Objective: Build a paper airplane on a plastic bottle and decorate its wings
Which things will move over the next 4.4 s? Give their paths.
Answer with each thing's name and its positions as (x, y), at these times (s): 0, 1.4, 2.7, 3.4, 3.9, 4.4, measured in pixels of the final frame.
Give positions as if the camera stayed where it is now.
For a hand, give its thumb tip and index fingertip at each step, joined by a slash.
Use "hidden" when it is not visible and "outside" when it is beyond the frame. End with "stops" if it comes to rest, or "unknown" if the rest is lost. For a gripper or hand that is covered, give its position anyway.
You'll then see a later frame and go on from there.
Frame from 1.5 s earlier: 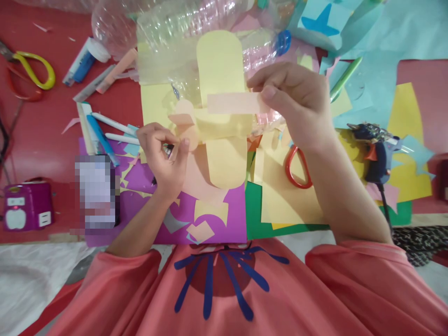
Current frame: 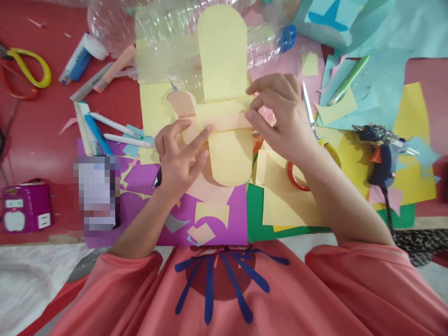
left hand: (207, 153)/(211, 130) (208, 154)/(209, 124) (217, 160)/(216, 126) (217, 154)/(212, 127) (214, 154)/(210, 128) (205, 156)/(205, 117)
right hand: (241, 115)/(246, 120) (241, 118)/(252, 106) (240, 116)/(241, 92) (234, 123)/(241, 95) (239, 123)/(244, 102) (258, 137)/(252, 102)

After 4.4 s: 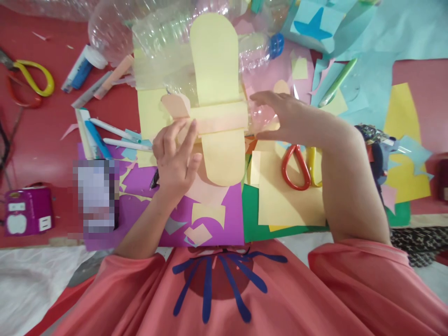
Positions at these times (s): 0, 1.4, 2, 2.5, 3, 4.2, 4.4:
plastic bottle airplane with yellow paper wings: (221, 117) (224, 99) (224, 101) (224, 101) (224, 101) (228, 126) (228, 126)
pale pink paper strip: (221, 123) (224, 106) (224, 109) (223, 109) (223, 109) hidden hidden
blue felt-tip marker: (98, 140) (94, 134) (49, 99) (253, 172) (265, 155) (240, 162) (239, 163)
left hand: (199, 158)/(198, 121) (114, 150)/(101, 139) (68, 142)/(68, 122) (229, 178)/(235, 176) (186, 148)/(196, 142) (212, 169)/(222, 150) (212, 170)/(222, 151)
right hand: (251, 138)/(245, 105) (258, 120)/(249, 90) (267, 125)/(260, 93) (229, 166)/(220, 170) (267, 141)/(250, 152) (222, 162)/(222, 161) (221, 164)/(220, 162)

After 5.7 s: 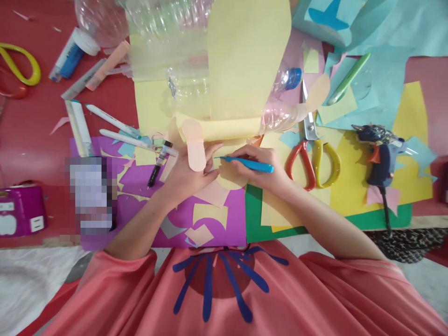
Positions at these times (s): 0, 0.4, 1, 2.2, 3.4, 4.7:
blue felt-tip marker: (248, 163) (257, 162) (267, 158) (296, 149) (275, 158) (255, 184)
left hand: (214, 170)/(224, 150) (215, 169)/(223, 147) (215, 169)/(225, 147) (216, 167)/(221, 144) (215, 163)/(217, 140) (215, 162)/(218, 138)
right hand: (231, 163)/(229, 164) (241, 161)/(239, 165) (254, 157)/(257, 164) (283, 140)/(267, 145) (256, 153)/(260, 156) (236, 181)/(241, 185)

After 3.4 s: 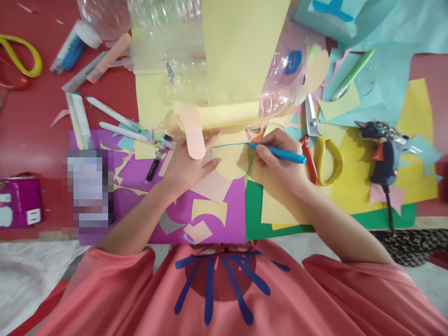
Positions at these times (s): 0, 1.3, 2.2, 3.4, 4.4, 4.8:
blue felt-tip marker: (277, 152) (255, 179) (253, 185) (257, 140) stops
right hand: (256, 148)/(261, 150) (236, 175)/(241, 179) (232, 182)/(233, 183) (241, 139)/(239, 136) (241, 140)/(238, 137) (240, 142)/(238, 141)

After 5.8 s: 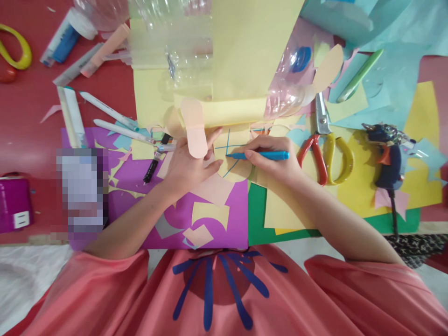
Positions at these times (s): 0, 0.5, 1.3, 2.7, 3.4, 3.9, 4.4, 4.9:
blue felt-tip marker: (259, 156) (257, 167) (264, 140) (272, 150) (280, 154) (279, 156) (285, 150) (247, 153)
right hand: (242, 154)/(240, 160) (237, 167)/(240, 175) (250, 139)/(245, 136) (261, 148)/(259, 155) (263, 149)/(271, 163) (266, 156)/(270, 165) (265, 140)/(268, 158) (233, 157)/(232, 155)

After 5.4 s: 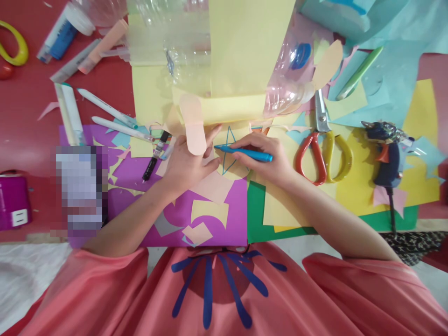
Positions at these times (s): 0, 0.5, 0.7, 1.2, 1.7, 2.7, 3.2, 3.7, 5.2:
blue felt-tip marker: (244, 152) (254, 156) (261, 158) (273, 159) (279, 161) (275, 144) (261, 149) (259, 154) (261, 150)
right hand: (231, 156)/(229, 154) (240, 155)/(241, 160) (246, 155)/(250, 164) (259, 158)/(262, 167) (266, 160)/(273, 168) (274, 132)/(253, 141) (241, 148)/(242, 148) (240, 153)/(238, 156) (245, 148)/(243, 151)

